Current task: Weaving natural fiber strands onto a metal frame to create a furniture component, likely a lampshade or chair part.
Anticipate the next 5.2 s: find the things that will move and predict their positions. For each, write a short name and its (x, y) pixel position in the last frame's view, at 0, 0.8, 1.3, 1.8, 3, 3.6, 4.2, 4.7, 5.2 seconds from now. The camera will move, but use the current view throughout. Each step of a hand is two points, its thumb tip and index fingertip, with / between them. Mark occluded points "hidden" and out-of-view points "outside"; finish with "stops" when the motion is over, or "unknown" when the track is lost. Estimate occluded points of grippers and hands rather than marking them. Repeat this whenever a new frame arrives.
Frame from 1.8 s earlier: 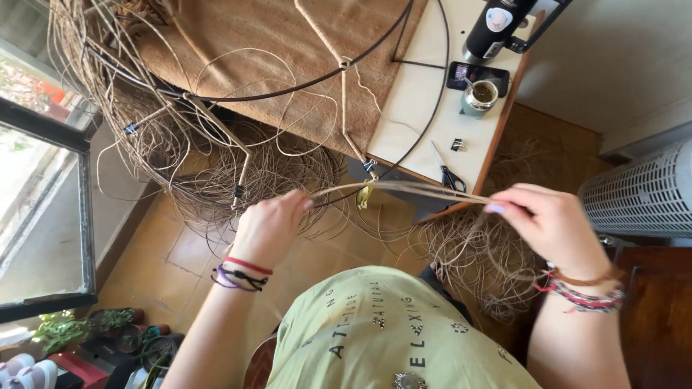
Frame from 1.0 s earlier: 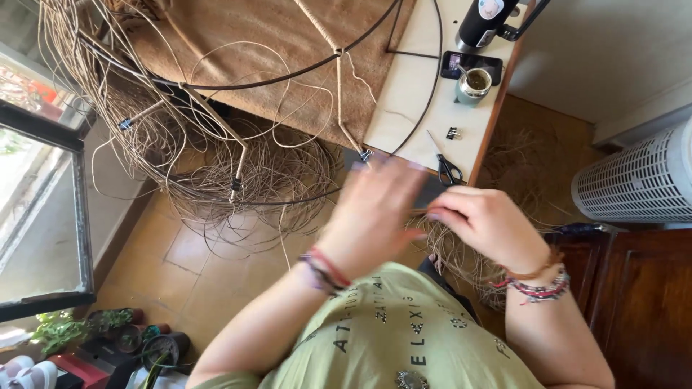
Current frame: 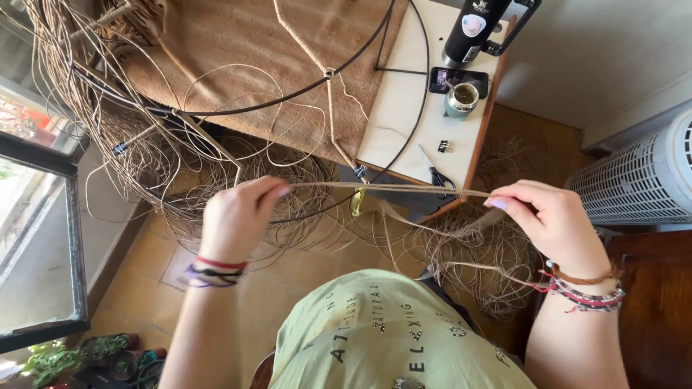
doubled tan fiber strand: (395, 187) (409, 194) (414, 202) (504, 180) (389, 167) (322, 155) (216, 137) (152, 1) outside
left hand: (286, 187)/(285, 187) (290, 235)/(319, 226) (315, 204)/(324, 202) (416, 229)/(411, 215) (357, 175)/(352, 180) (303, 167)/(298, 177) (185, 140)/(188, 155) (123, 31)/(138, 49) outside
right hand: (496, 202)/(489, 203) (473, 208)/(464, 204) (492, 209)/(483, 210) (415, 217)/(416, 224) (423, 161)/(417, 174) (346, 154)/(344, 152) (242, 137)/(249, 141) outside outside

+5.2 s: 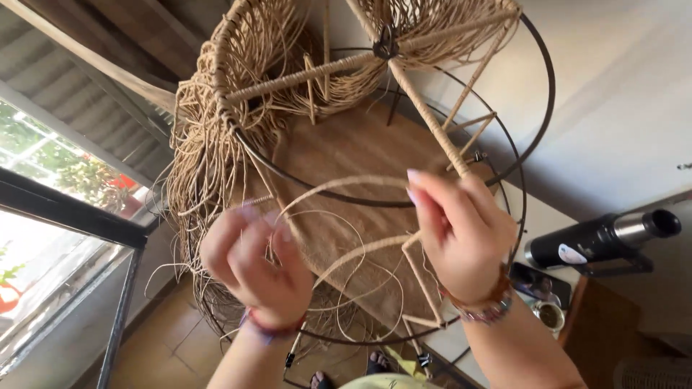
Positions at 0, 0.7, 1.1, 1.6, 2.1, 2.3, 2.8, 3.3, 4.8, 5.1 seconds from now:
doubled tan fiber strand: (348, 182) (393, 186) (413, 241) (416, 234) (406, 239) (408, 239) (404, 241) (398, 244) (396, 247) (388, 248)
left hand: (277, 228)/(266, 218) (397, 200)/(399, 182) (401, 297)/(400, 287) (426, 232)/(417, 226) (393, 273)/(404, 260) (392, 271)/(406, 260) (390, 312)/(376, 293) (369, 256)/(377, 225) (360, 253)/(357, 238) (351, 263)/(342, 271)
right hand: (416, 187)/(415, 178) (427, 219)/(416, 186) (411, 282)/(390, 255) (434, 261)/(435, 254) (409, 272)/(402, 267) (413, 278)/(410, 281) (407, 275)/(397, 274) (402, 261)/(395, 255) (409, 262)/(399, 263) (414, 262)/(401, 260)

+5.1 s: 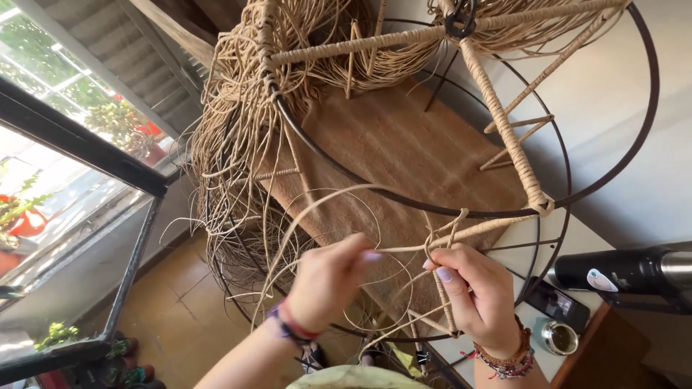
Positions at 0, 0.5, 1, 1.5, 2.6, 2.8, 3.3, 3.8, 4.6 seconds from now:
doubled tan fiber strand: (416, 247) (421, 250) (418, 249) (414, 252) (415, 263) (430, 246) (432, 245) (426, 245) (421, 253)
left hand: (374, 256)/(363, 261) (364, 263)/(359, 267) (356, 260)/(350, 268) (356, 267)/(340, 281) (348, 277)/(348, 278) (424, 264)/(415, 264) (436, 278)/(419, 254) (419, 267)/(402, 262) (327, 287)/(351, 283)
right hand: (445, 268)/(430, 263) (450, 267)/(437, 259) (450, 264)/(435, 258) (446, 263)/(432, 259) (440, 266)/(428, 265) (432, 270)/(421, 268) (441, 269)/(430, 263) (432, 270)/(418, 262) (431, 266)/(416, 266)

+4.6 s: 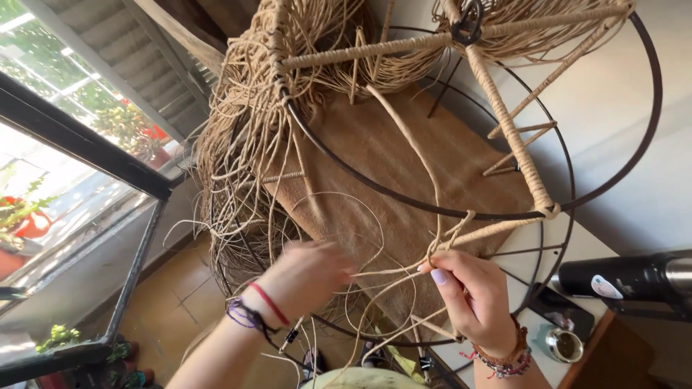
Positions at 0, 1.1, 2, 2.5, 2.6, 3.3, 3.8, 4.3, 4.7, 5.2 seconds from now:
doubled tan fiber strand: (427, 257) (428, 253) (417, 224) (408, 218) (281, 186) (418, 231) (412, 246) (425, 237) (428, 237) (417, 215)
left hand: (332, 290)/(355, 286) (420, 272)/(402, 279) (360, 244)/(374, 270) (303, 226)/(349, 260) (309, 167)/(341, 237) (305, 187)/(347, 256) (329, 300)/(370, 306) (414, 210)/(447, 231) (413, 213)/(441, 188) (426, 205)/(421, 208)
right hand: (438, 270)/(423, 270) (422, 279)/(428, 266) (451, 244)/(435, 245) (427, 231)/(437, 262) (427, 231)/(443, 263) (427, 251)/(436, 278) (401, 257)/(390, 281) (394, 275)/(387, 281) (396, 292)/(407, 299) (372, 322)/(362, 294)

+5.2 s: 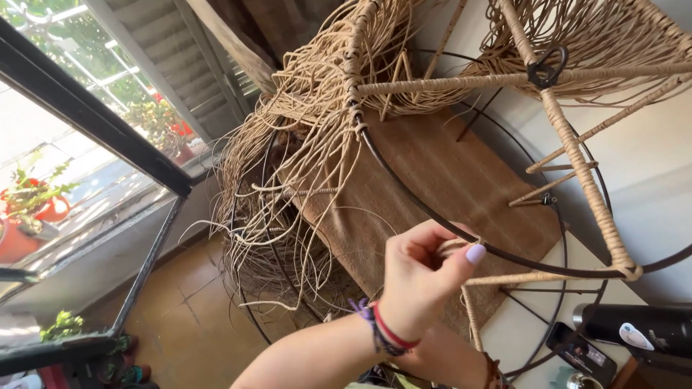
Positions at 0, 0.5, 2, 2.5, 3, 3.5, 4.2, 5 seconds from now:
doubled tan fiber strand: (456, 249) (468, 265) (303, 179) (297, 187) hidden hidden hidden hidden
round metal frame with woven fiber: (460, 175) (446, 176) (444, 152) (439, 173) (439, 173) (439, 173) (439, 173) hidden
left hand: (480, 246)/(473, 248) (496, 275)/(489, 258) (223, 153)/(224, 157) (253, 196)/(252, 183) outside outside outside outside
right hand: (392, 351)/(383, 320) (414, 328)/(425, 299) (367, 156)/(383, 198) (325, 194)/(385, 166) outside outside outside outside

